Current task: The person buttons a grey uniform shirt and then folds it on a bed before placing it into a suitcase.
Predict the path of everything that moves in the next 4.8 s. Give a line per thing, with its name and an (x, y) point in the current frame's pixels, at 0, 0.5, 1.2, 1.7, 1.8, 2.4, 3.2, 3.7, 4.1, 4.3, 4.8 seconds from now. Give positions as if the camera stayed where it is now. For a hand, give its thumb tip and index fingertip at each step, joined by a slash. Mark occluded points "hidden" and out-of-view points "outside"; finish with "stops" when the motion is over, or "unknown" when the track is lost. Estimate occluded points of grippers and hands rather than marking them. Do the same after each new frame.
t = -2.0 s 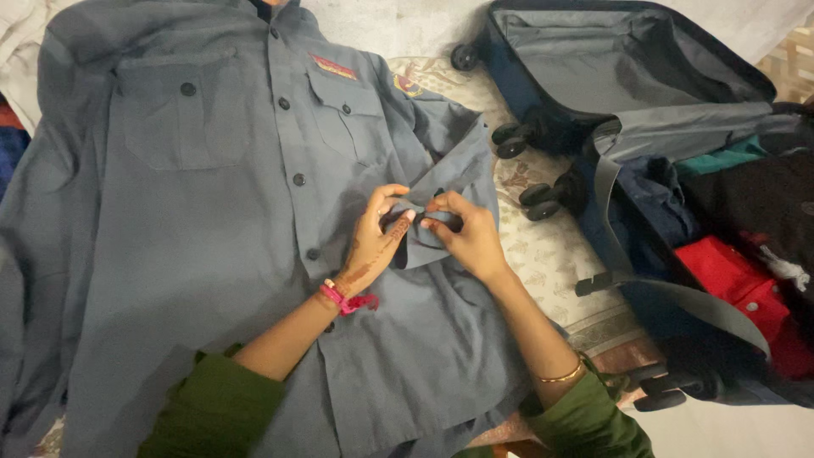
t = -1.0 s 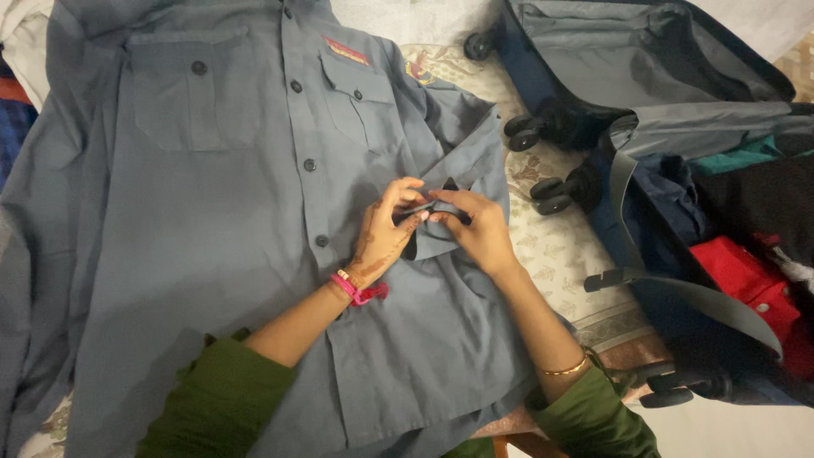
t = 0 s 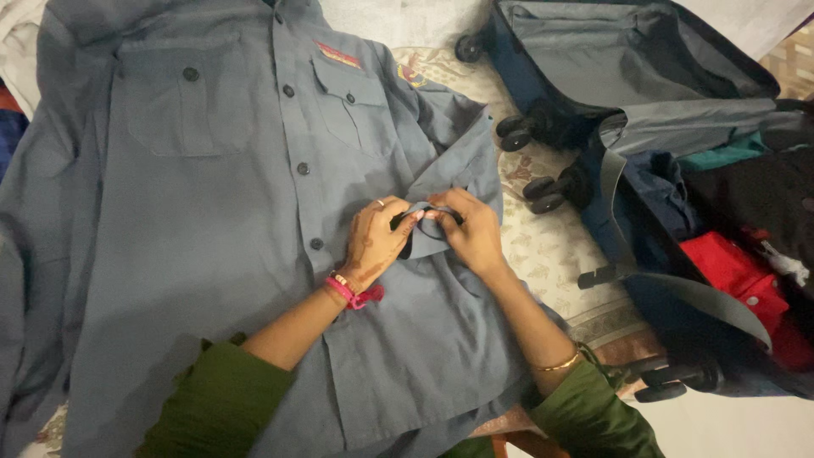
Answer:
grey uniform shirt: (282, 228) (279, 226) (276, 225) (276, 226) (280, 224) (281, 236) (272, 242) (255, 262) (255, 258) (271, 240) (288, 232)
left hand: (419, 212)/(409, 211) (425, 216)/(412, 212) (415, 216)/(417, 202) (405, 217)/(410, 191) (394, 218)/(402, 198) (113, 368)/(98, 349) outside outside (16, 351)/(4, 347) (130, 322)/(128, 300) (305, 299)/(299, 266)
right hand: (430, 215)/(433, 200) (439, 207)/(437, 199) (438, 209)/(435, 194) (450, 213)/(434, 206) (445, 215)/(433, 206) (431, 215)/(417, 214) (263, 323)/(246, 320) (148, 409)/(111, 400) (222, 332)/(172, 280) (293, 276)/(234, 211) (365, 235)/(339, 201)

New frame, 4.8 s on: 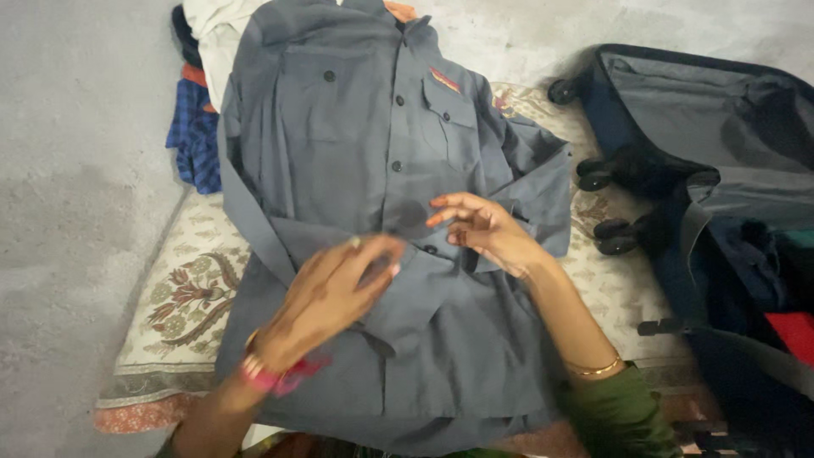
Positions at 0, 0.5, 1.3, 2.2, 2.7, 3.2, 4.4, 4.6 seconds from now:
left hand: (388, 279)/(388, 251) (419, 173)/(405, 181) (419, 285)/(420, 251) (408, 297)/(418, 285) (404, 278)/(414, 270) (409, 281)/(410, 266) (407, 290)/(420, 275) (404, 287)/(417, 271)
right hand: (448, 239)/(432, 205) (444, 261)/(427, 237) (441, 252)/(439, 235) (427, 262)/(421, 258) (428, 266)/(418, 265) (422, 266)/(416, 266) (431, 270)/(423, 258) (432, 269)/(424, 257)

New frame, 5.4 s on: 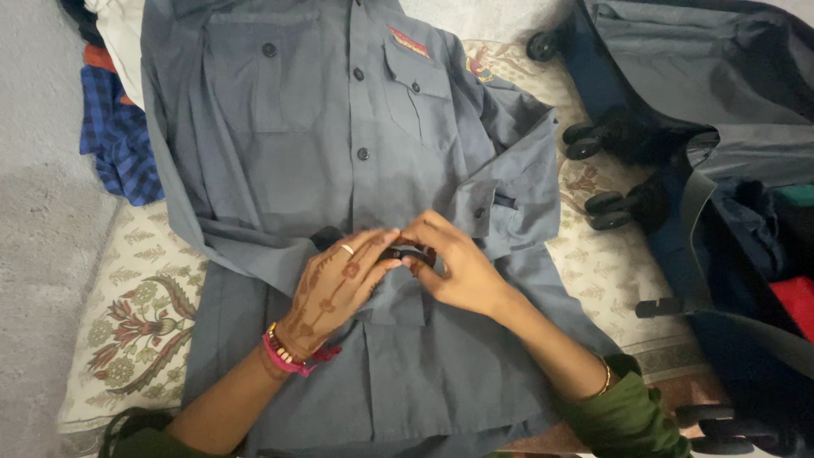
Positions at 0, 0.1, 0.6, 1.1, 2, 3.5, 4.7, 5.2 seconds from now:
grey uniform shirt: (351, 216) (352, 216) (352, 215) (354, 214) (349, 216) (341, 211) (354, 207) (388, 82)
left hand: (394, 265)/(391, 227) (393, 266)/(391, 234) (395, 262)/(381, 248) (389, 255)/(386, 248) (400, 268)/(405, 237) (321, 192)/(307, 169) (159, 18)/(204, 4) (98, 127)/(150, 123)
right hand: (410, 264)/(400, 245) (408, 266)/(402, 243) (402, 266)/(403, 249) (404, 263)/(406, 253) (424, 260)/(418, 250) (516, 190)/(515, 173) (426, 220)/(420, 199) (494, 75)/(501, 36)

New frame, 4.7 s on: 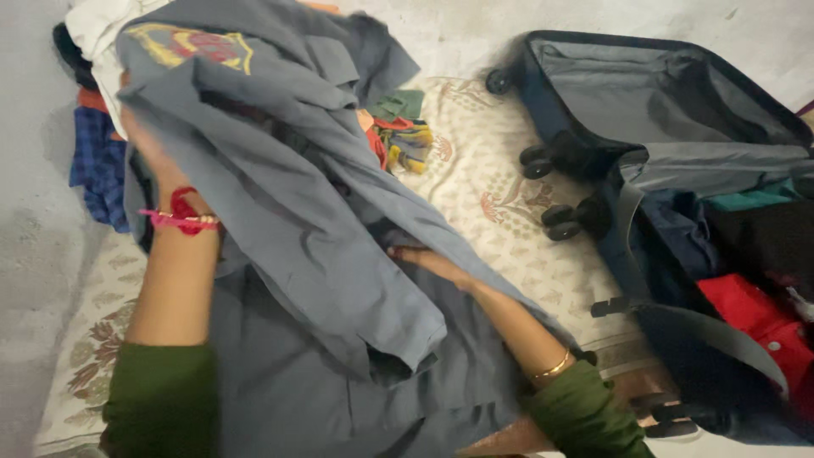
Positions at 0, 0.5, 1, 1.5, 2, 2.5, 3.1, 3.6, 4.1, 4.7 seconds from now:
grey uniform shirt: (324, 235) (351, 123) (397, 262) (396, 255) (399, 255) (413, 256) (403, 267) (385, 266) (356, 281) (364, 277)
left hand: (143, 74)/(184, 62) (81, 170)/(131, 165) (191, 266)/(208, 283) (289, 268)/(256, 232) (190, 168)/(198, 163) (190, 66)/(184, 32) (316, 311)/(282, 277) (277, 406)/(282, 351) (224, 395)/(236, 371) (254, 451)/(157, 367)
right hand: (390, 241)/(384, 224) (433, 111)/(436, 81) (441, 317)/(432, 292) (487, 404)/(474, 384) (497, 379)/(478, 371) (495, 396)/(494, 391) (431, 220)/(430, 207) (354, 137)/(352, 128) (151, 273)/(122, 227) (447, 396)/(432, 348)

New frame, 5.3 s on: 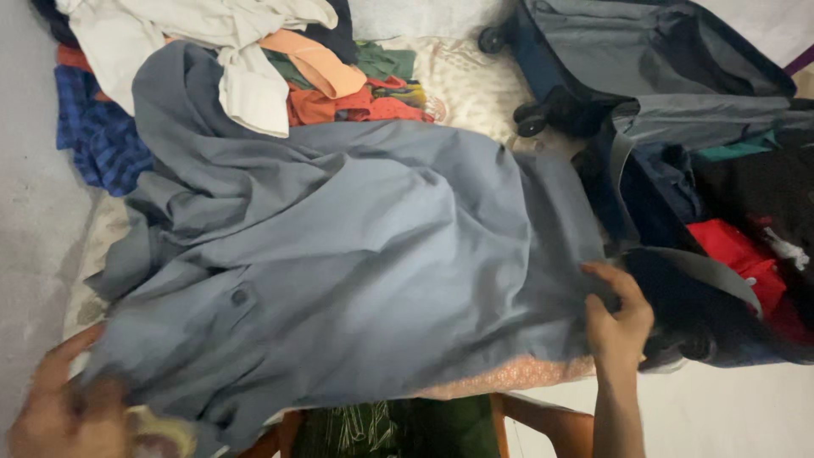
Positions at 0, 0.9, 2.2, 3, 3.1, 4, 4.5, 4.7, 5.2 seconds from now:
grey uniform shirt: (356, 261) (354, 266) (338, 202) (319, 201) (322, 195) (321, 204) (328, 216) stops
left hand: (112, 382)/(104, 337) (266, 211)/(212, 156) (209, 70)/(188, 8) (296, 197)/(310, 158) (296, 207)/(309, 167) (344, 339)/(348, 312) (338, 392)/(373, 369) (348, 409)/(390, 378) (315, 396)/(332, 350)
right hand: (595, 300)/(590, 268) (476, 146)/(485, 115) (457, 143)/(475, 117) (492, 199)/(511, 172) (498, 214)/(512, 184) (570, 324)/(556, 281) (668, 308)/(649, 289) (670, 304)/(659, 288) (641, 335)/(630, 327)

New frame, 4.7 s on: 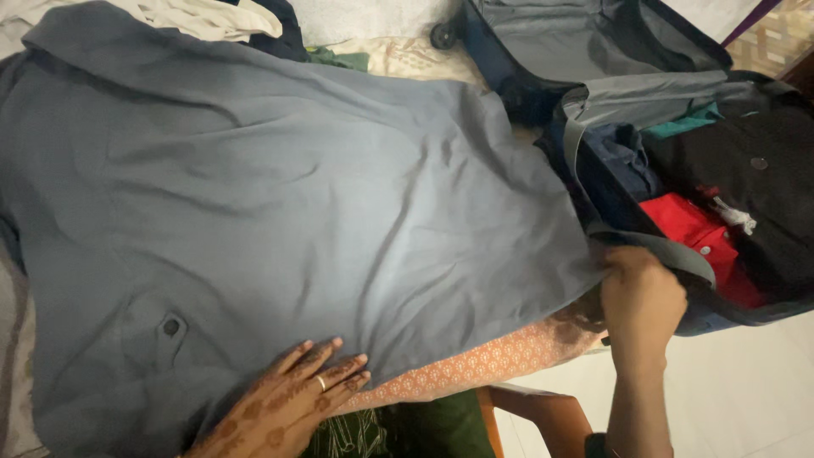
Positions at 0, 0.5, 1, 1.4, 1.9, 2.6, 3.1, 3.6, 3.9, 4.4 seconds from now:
grey uniform shirt: (285, 221) (286, 218) (289, 218) (293, 213) (292, 214) (290, 218) (282, 230) (287, 227) (293, 227) (305, 235)
left hand: (321, 409)/(360, 373) (284, 401)/(298, 353) (308, 409)/(325, 361) (445, 300)/(455, 258) (551, 267)/(555, 220) (411, 186)/(423, 151) (364, 195)/(358, 163) (364, 195)/(358, 165) (362, 190)/(358, 160) (361, 196)/(358, 170)
right hand: (622, 266)/(611, 253) (600, 300)/(590, 293) (574, 254)/(581, 251) (592, 237)/(595, 234) (608, 246)/(609, 232) (513, 267)/(523, 243) (423, 280)/(445, 235) (436, 249)/(459, 211) (380, 183)/(389, 145) (385, 193)/(390, 164)

